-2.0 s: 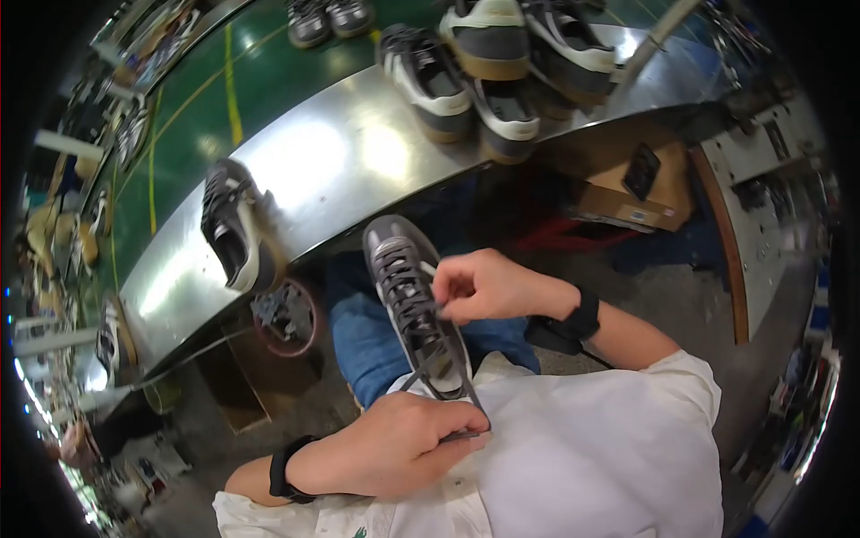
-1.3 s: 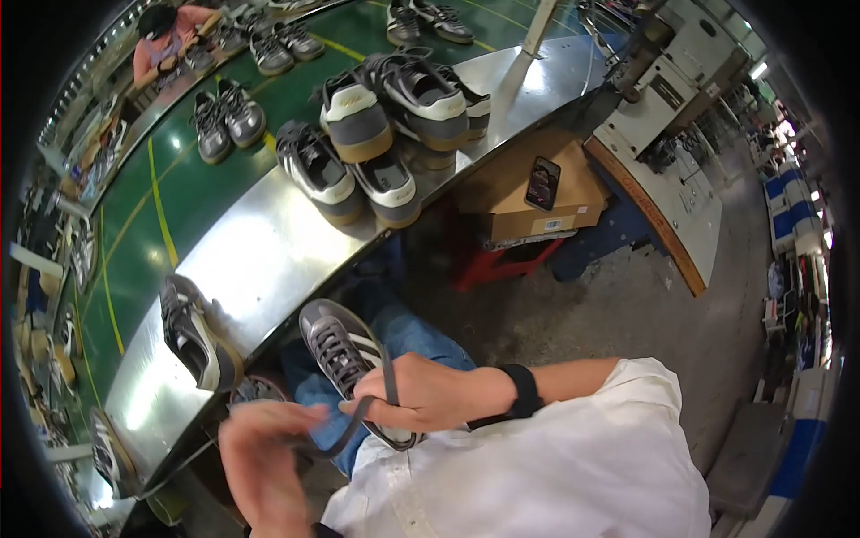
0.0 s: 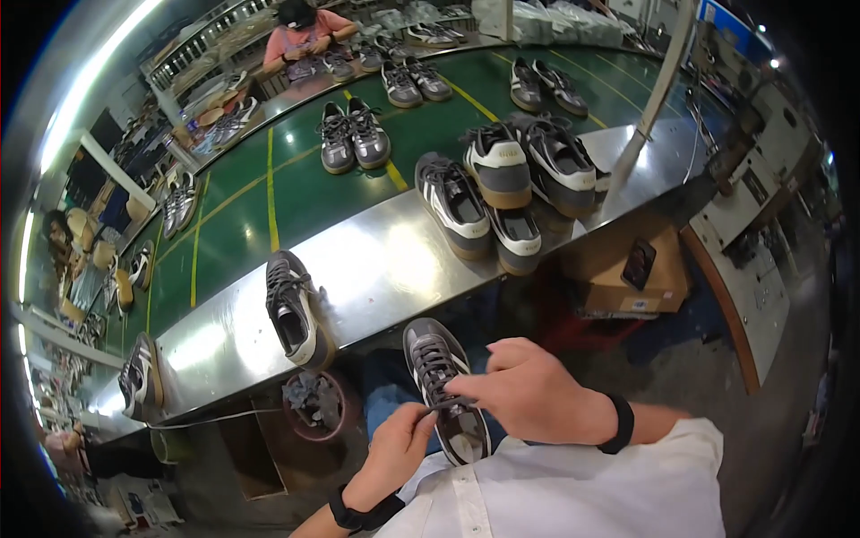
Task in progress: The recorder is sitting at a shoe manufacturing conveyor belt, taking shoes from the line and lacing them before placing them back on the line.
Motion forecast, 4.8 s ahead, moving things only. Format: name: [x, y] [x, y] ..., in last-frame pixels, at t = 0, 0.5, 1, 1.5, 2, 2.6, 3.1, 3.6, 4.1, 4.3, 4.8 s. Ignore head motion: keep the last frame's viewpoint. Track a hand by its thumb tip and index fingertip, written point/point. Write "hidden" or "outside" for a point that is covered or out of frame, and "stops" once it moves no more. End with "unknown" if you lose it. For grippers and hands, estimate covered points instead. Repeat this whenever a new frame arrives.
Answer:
grey sneaker with white stripes: [443, 383] [387, 311] [275, 243] [245, 189] stops
grey sneaker with white stripes: [297, 309] [297, 309] [239, 228] [223, 197] stops
grey sneaker with white stripes: [368, 132] [368, 132] [368, 132] [358, 144] [356, 184] [371, 263] [413, 362] [445, 387] stops
grey sneaker with white stripes: [336, 137] [336, 137] [336, 137] [321, 147] [367, 134] [422, 263] [422, 247] stops
left hand: [435, 418]/[428, 411] [363, 363]/[348, 337] [235, 244]/[221, 215] [345, 136]/[333, 131] [344, 174]/[349, 156] [376, 291]/[360, 284] [411, 409]/[388, 375] [448, 437]/[420, 406] [427, 417]/[421, 407] [418, 429]/[410, 423] [406, 387]/[404, 382]
right hand: [480, 400]/[446, 380] [408, 373]/[411, 316] [439, 287]/[432, 284] [458, 291]/[451, 289] [466, 285]/[460, 281] [432, 302]/[449, 257] [448, 332]/[458, 269] [475, 429]/[474, 380] [467, 405]/[459, 396] [489, 398]/[488, 387] [448, 370]/[449, 358]

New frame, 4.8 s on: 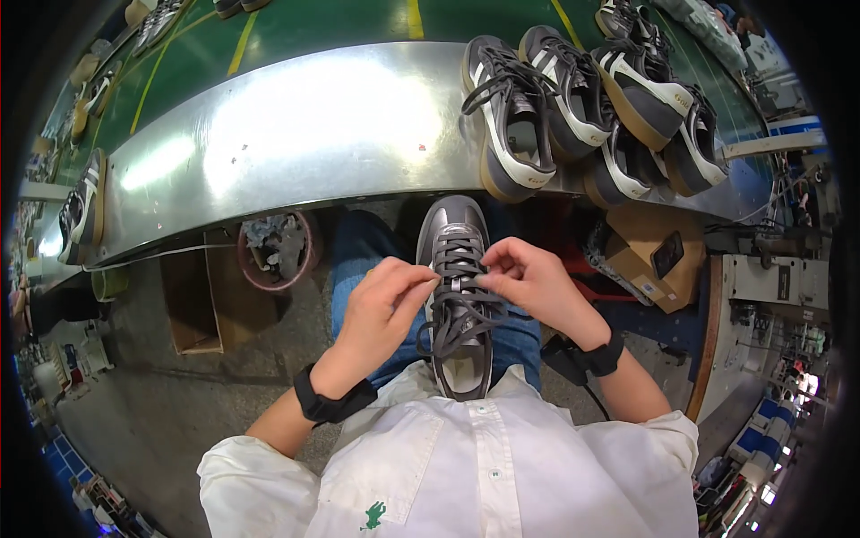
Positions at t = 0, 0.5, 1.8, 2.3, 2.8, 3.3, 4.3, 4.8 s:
grey sneaker with white stripes: [457, 296] [459, 294] [455, 296] [459, 294] [462, 294] [457, 295] [488, 299] [521, 298]
left hand: [428, 285]/[425, 276] [442, 291]/[435, 268] [401, 296]/[406, 305] [461, 321]/[457, 311] [389, 343]/[380, 335] [358, 331]/[353, 331] [441, 369]/[441, 355] outside/[329, 514]
right hand: [483, 279]/[487, 264] [481, 289]/[481, 271] [450, 326]/[485, 317] [588, 251]/[582, 271] [523, 288]/[527, 330] [559, 320]/[559, 329] [525, 280]/[500, 313] [417, 371]/[412, 351]

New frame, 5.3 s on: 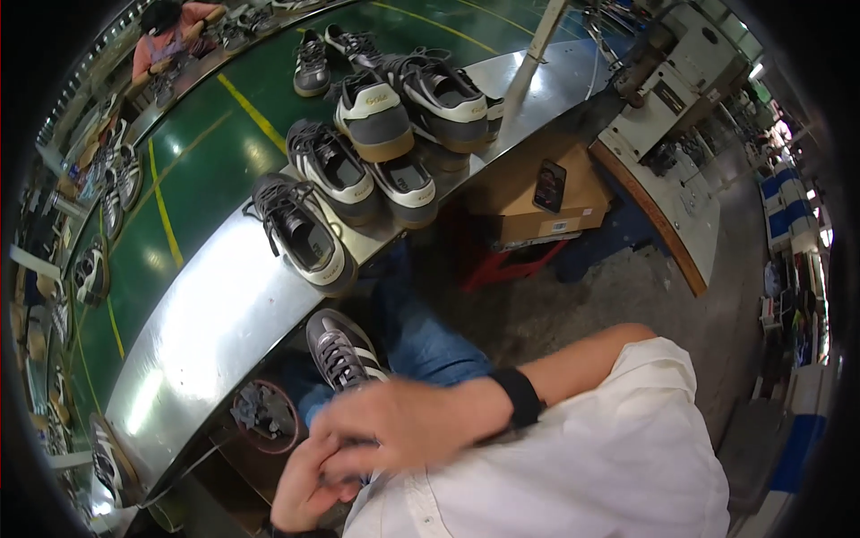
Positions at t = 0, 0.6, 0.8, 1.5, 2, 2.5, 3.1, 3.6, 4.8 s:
grey sneaker with white stripes: [352, 370] [352, 377] [357, 372] [206, 351] [179, 356] stops
grey sneaker with white stripes: [302, 231] [302, 231] [302, 231] [284, 231] [313, 278] [377, 370] [372, 374] [368, 377] [375, 375]
left hand: [321, 437]/[346, 444] [384, 448]/[389, 446] [348, 422]/[345, 414] [210, 382]/[210, 372] [338, 341]/[291, 326] [400, 413]/[353, 387] [361, 419]/[355, 416] [362, 389]/[350, 382] [348, 435]/[345, 427]
right hand: [356, 465]/[350, 446] [380, 428]/[342, 429] [368, 407]/[316, 393] [297, 269]/[286, 226] [354, 292]/[335, 254] [421, 397]/[396, 358] [424, 357]/[419, 346] [372, 357]/[370, 353] [447, 318]/[457, 312]

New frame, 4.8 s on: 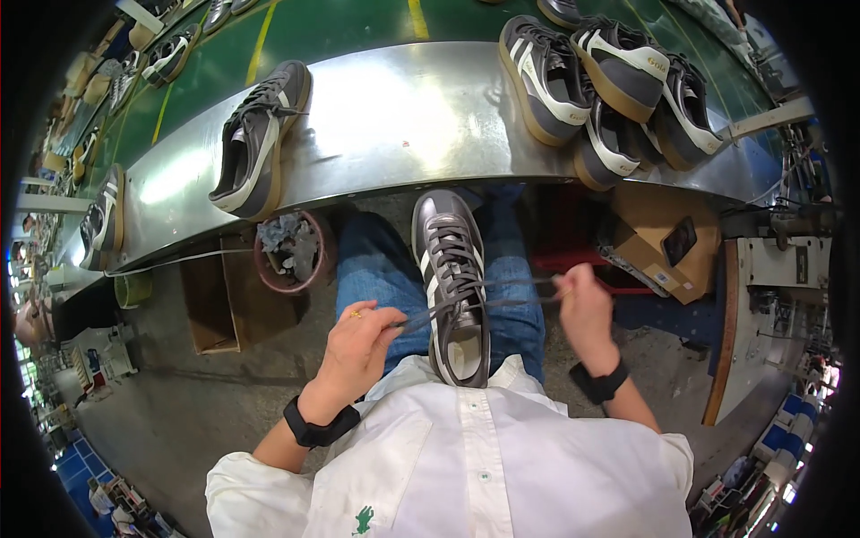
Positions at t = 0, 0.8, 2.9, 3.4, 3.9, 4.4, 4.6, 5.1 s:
grey sneaker with white stripes: [453, 286] [452, 285] [462, 297] [475, 313] [462, 289] [453, 287] [454, 286] [457, 277]
left hand: [393, 329]/[398, 320] [453, 325]/[447, 315] [561, 512]/[569, 492] [605, 444]/[603, 401] [503, 344]/[509, 364] [468, 366]/[452, 365] [488, 344]/[471, 322] [463, 304]/[416, 231]
right hand: [550, 284]/[562, 285] [492, 287]/[484, 269] [480, 289]/[483, 279] [492, 349]/[496, 352] [530, 331]/[521, 326] [500, 332]/[457, 316] [503, 308]/[471, 278] [515, 334]/[517, 276]

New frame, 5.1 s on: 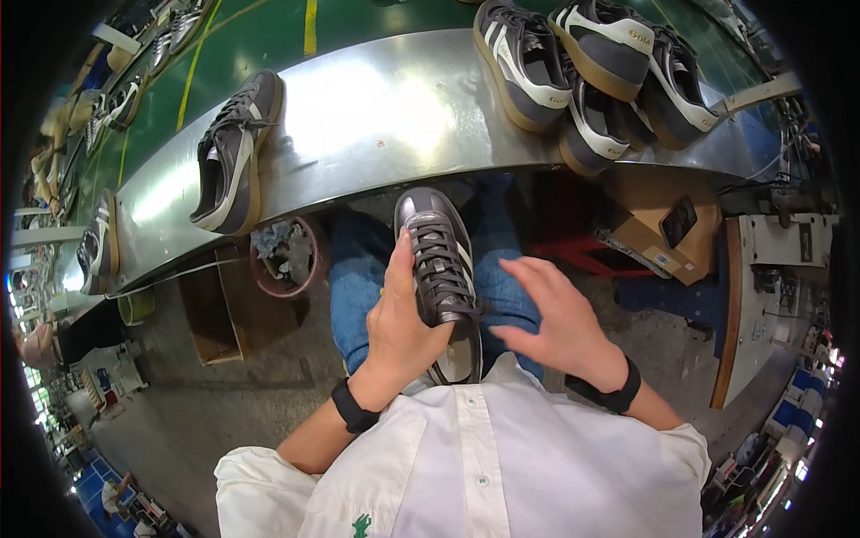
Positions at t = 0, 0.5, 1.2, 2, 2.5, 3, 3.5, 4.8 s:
grey sneaker with white stripes: [439, 282] [437, 291] [438, 294] [437, 292] [435, 290] [438, 290] [437, 290] [439, 258]
left hand: [452, 305]/[396, 236] [447, 324]/[394, 249] [444, 332]/[397, 256] [437, 295]/[426, 287] [417, 307]/[413, 297] [430, 314]/[418, 300] [423, 318]/[418, 311] [412, 328]/[376, 270]
right hand: [508, 334]/[507, 273] [472, 295]/[466, 259] [456, 280]/[462, 278] [461, 277]/[463, 268] [454, 287]/[455, 264] [472, 291]/[473, 278] [472, 310]/[470, 292] [462, 315]/[456, 266]

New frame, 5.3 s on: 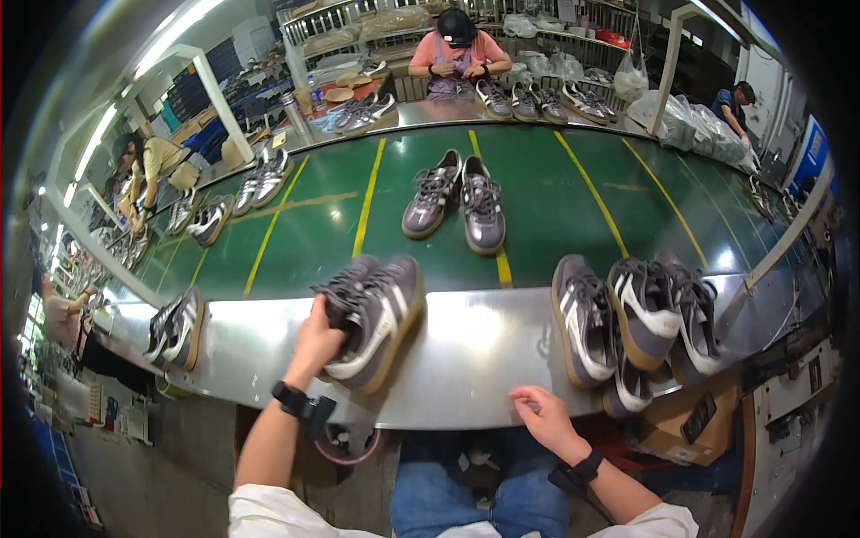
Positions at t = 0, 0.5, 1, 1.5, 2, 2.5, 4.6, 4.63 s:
grey sneaker with white stripes: [345, 299] [312, 196] stops
grey sneaker with white stripes: [382, 323] [341, 195] stops
grey sneaker with white stripes: [482, 204] [476, 202] [480, 251] [468, 363] [513, 476] [496, 490] stops
grey sneaker with white stripes: [431, 195] [425, 189] [489, 214] [522, 368] [546, 362] stops
left hand: [338, 329]/[321, 293] [460, 178]/[438, 174] [475, 235]/[486, 229] [451, 369]/[421, 336] [486, 500]/[484, 470] [480, 527]/[471, 494] [475, 508]/[468, 498] [482, 511]/[473, 504]
right hand: [519, 405]/[513, 397] [527, 404]/[525, 397] [534, 393]/[531, 387] [515, 438]/[532, 404] [510, 519]/[539, 472] [506, 532]/[519, 490] [533, 491]/[542, 494] [526, 495]/[537, 497]

